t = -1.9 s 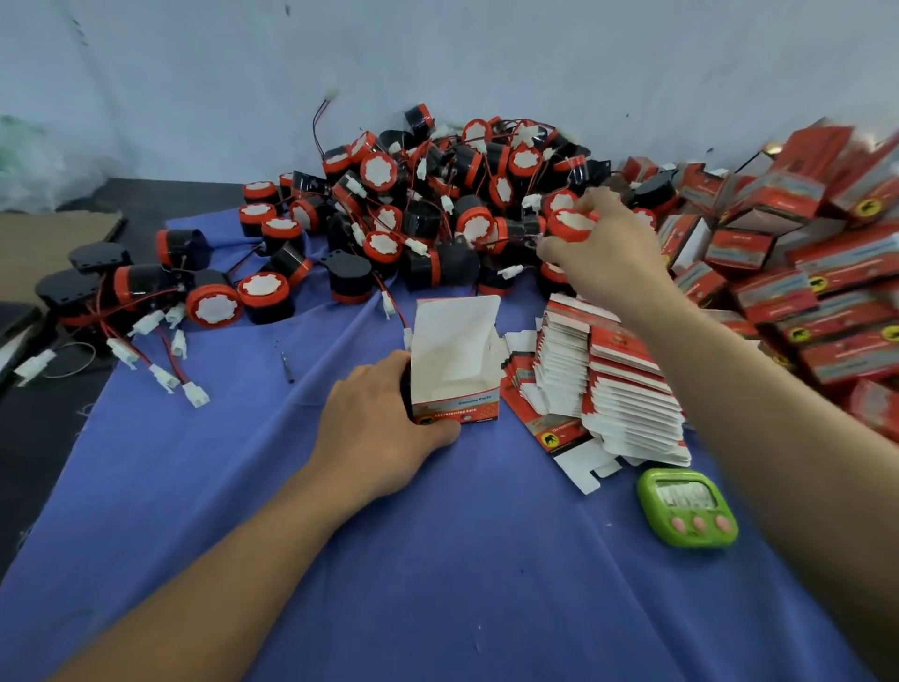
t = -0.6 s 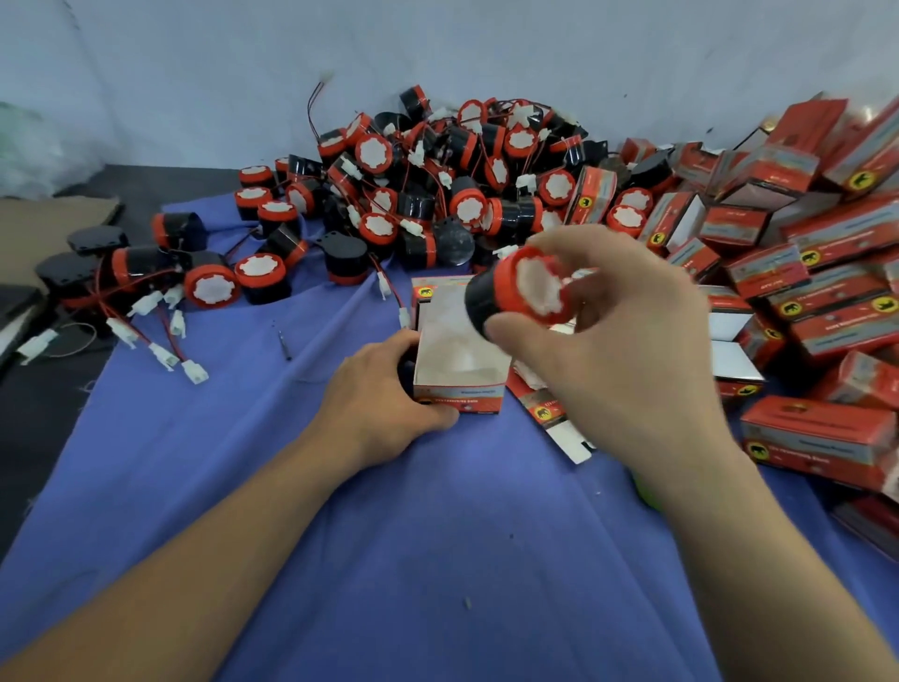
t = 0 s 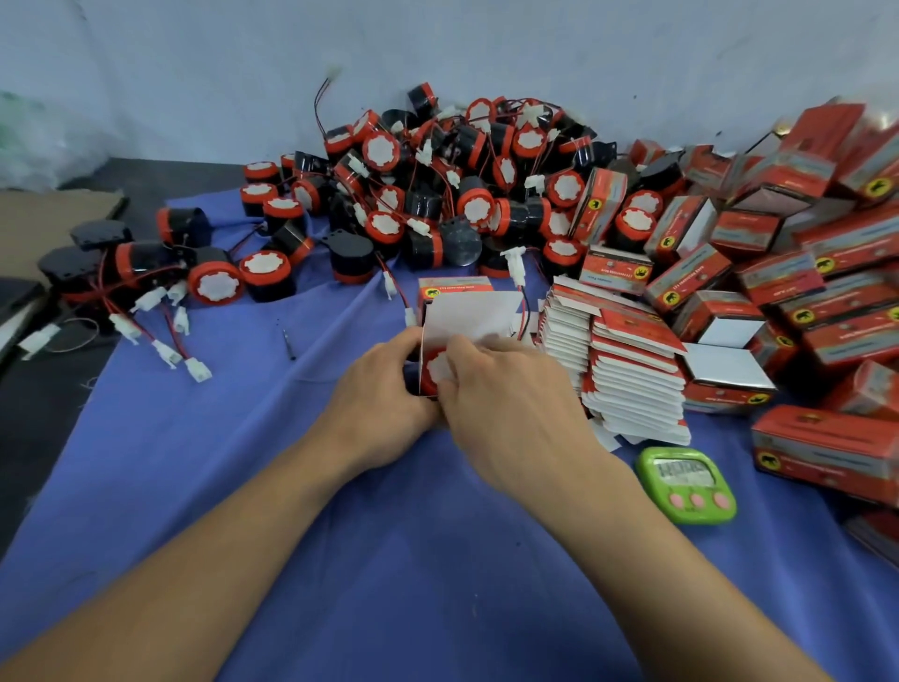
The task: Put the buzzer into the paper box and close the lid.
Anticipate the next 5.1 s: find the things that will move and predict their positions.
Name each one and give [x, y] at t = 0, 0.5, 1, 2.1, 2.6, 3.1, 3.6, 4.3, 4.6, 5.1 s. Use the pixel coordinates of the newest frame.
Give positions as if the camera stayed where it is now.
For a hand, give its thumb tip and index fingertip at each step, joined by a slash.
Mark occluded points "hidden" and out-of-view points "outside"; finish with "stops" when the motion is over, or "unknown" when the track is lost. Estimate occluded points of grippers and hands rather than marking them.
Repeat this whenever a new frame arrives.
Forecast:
red and white paper box: [464, 326] [465, 371] [474, 385] [464, 379] [468, 381] [466, 373] [468, 377] [465, 370] [462, 370] [471, 382]
red and black buzzer: [438, 370] [443, 375] [451, 384] stops
left hand: [451, 409]/[455, 350] [456, 377]/[462, 355] [467, 385]/[474, 363] [468, 382]/[471, 360] stops
right hand: [462, 393]/[460, 389] [561, 295]/[558, 278] [539, 289]/[516, 313] [502, 365]/[493, 362] [501, 332]/[503, 330] [501, 377]/[492, 384] [490, 353]/[489, 359] [511, 372]/[505, 386] [498, 380]/[495, 395] [517, 376]/[476, 349]

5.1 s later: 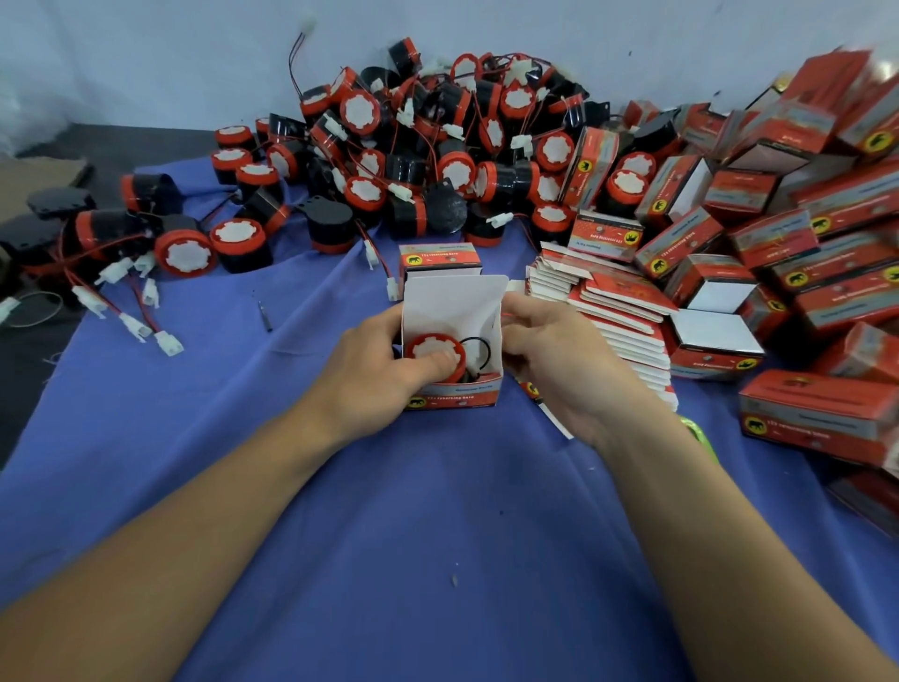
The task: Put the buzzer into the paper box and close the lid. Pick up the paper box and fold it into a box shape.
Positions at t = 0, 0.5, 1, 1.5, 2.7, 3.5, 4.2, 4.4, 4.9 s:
red and white paper box: [454, 352] [451, 347] [451, 348] [453, 370] [451, 376] [457, 379] [825, 110] stops
red and white paper box: hidden hidden hidden hidden hidden hidden [578, 271] [545, 278] [448, 328]
left hand: [456, 350]/[454, 330] [456, 347]/[444, 303] [430, 342]/[453, 307] [402, 373]/[455, 337] [446, 342]/[459, 334] [436, 338]/[443, 289] [425, 351]/[444, 326] [424, 353]/[446, 327] [386, 305]/[409, 318]
right hand: [501, 344]/[458, 317] [465, 347]/[447, 311] [473, 334]/[460, 310] [515, 356]/[450, 339] [505, 402]/[449, 328] [454, 416]/[471, 363] [551, 304]/[592, 280] [580, 293]/[564, 288] [503, 312]/[491, 323]

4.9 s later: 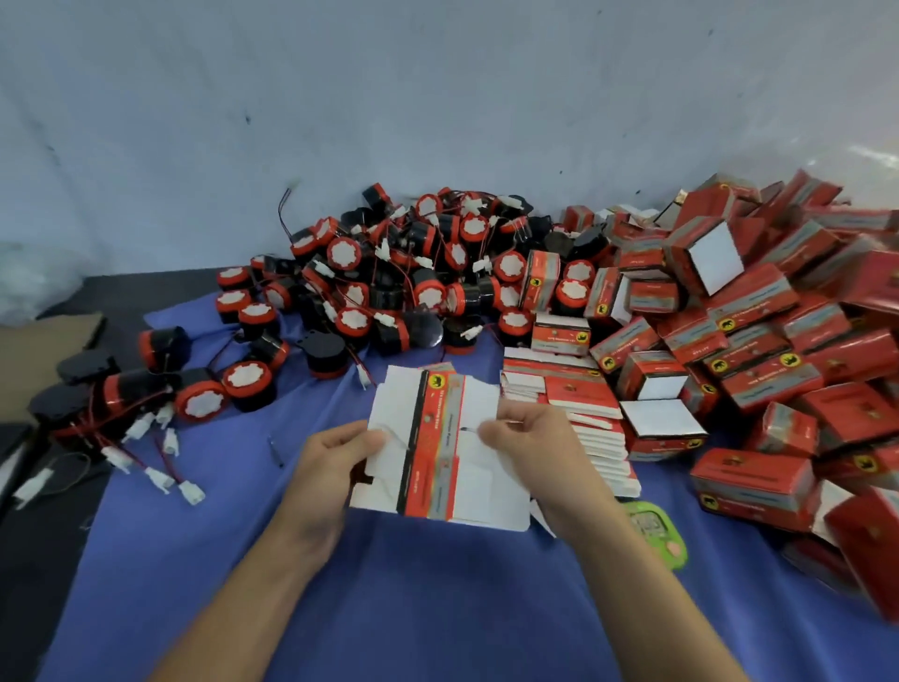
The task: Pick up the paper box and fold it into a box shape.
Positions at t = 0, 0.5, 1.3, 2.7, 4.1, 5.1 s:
red and white paper box: [438, 447] [398, 431] [441, 446] [443, 446] [428, 459] [456, 443]
left hand: [384, 434]/[405, 443] [368, 433]/[397, 422] [451, 482]/[425, 485] [432, 436]/[432, 410] [423, 439]/[419, 403] [402, 430]/[435, 409]
right hand: [483, 428]/[474, 438] [370, 480]/[385, 397] [504, 442]/[483, 424] [484, 409]/[446, 412] [444, 437]/[434, 430] [471, 432]/[458, 414]

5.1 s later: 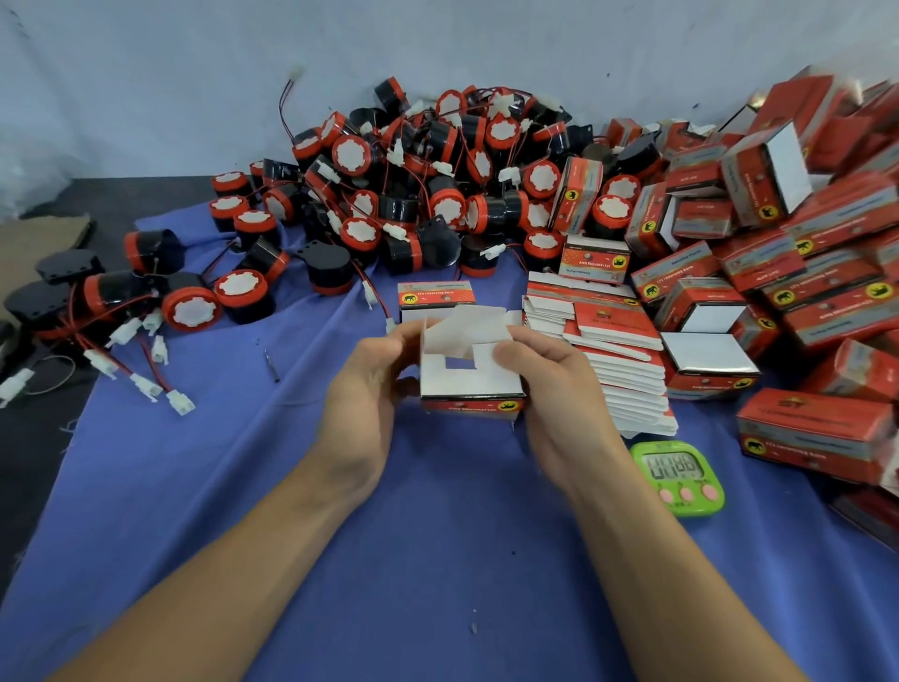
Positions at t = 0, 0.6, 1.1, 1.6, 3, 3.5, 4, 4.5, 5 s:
red and white paper box: [471, 366] [454, 394] [452, 391] [449, 391] [455, 395] [453, 393] [461, 386] [454, 383] [453, 336]
left hand: [409, 346]/[447, 328] [421, 381]/[453, 368] [435, 380]/[449, 340] [447, 372]/[456, 348] [438, 377]/[460, 347] [442, 361]/[458, 339] [440, 411]/[447, 328] [422, 401]/[436, 316] [400, 408]/[435, 321]
right hand: [488, 356]/[474, 332] [489, 374]/[452, 365] [464, 387]/[458, 351] [468, 368]/[451, 349] [493, 360]/[462, 331] [493, 361]/[461, 332] [446, 374]/[447, 344] [455, 376]/[450, 343] [477, 395]/[447, 368]

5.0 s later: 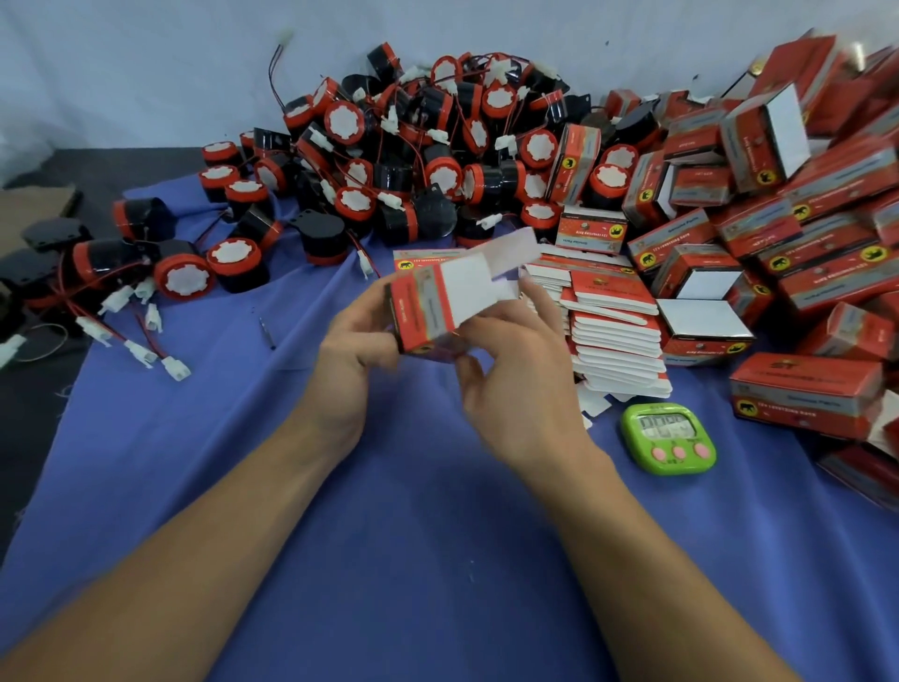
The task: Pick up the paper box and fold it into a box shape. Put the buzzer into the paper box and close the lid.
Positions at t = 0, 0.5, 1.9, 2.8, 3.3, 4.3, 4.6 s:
red and white paper box: [449, 300] [449, 322] [429, 323] [436, 334] [431, 332] [416, 332] [422, 335]
red and black buzzer: [444, 176] [444, 176] [436, 175] [409, 337] stops
left hand: [397, 371]/[432, 285] [451, 381]/[446, 314] [411, 386]/[407, 323] [405, 397]/[422, 336] [437, 344]/[429, 319] [430, 327]/[423, 320] [424, 334]/[423, 317]
right hand: [474, 358]/[444, 331] [461, 381]/[442, 368] [432, 232]/[437, 216] [462, 317]/[440, 324] [460, 320]/[447, 332] [451, 318]/[453, 335] [471, 333]/[454, 354]

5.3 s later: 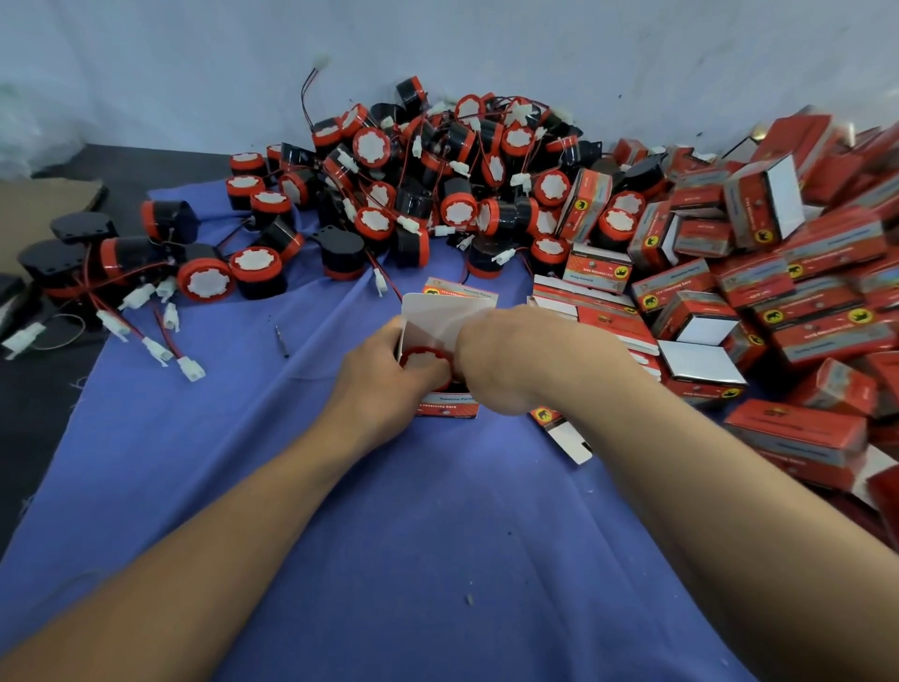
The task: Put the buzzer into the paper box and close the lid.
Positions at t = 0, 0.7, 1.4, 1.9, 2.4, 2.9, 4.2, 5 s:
red and white paper box: [441, 357] [458, 362] [455, 367] [480, 382] [485, 402] [504, 424] [513, 440] outside
left hand: [443, 363]/[436, 351] [444, 361]/[438, 337] [478, 364]/[404, 298] [410, 378]/[463, 338] [433, 372]/[457, 348] [439, 414]/[455, 370] [441, 387]/[454, 373] [422, 357]/[446, 355]
right hand: [490, 369]/[486, 377] [475, 348]/[453, 340] [476, 360]/[453, 341] [462, 382]/[456, 345] [459, 371]/[454, 352] [473, 435]/[458, 375] [476, 391]/[461, 368] [592, 280]/[600, 249]

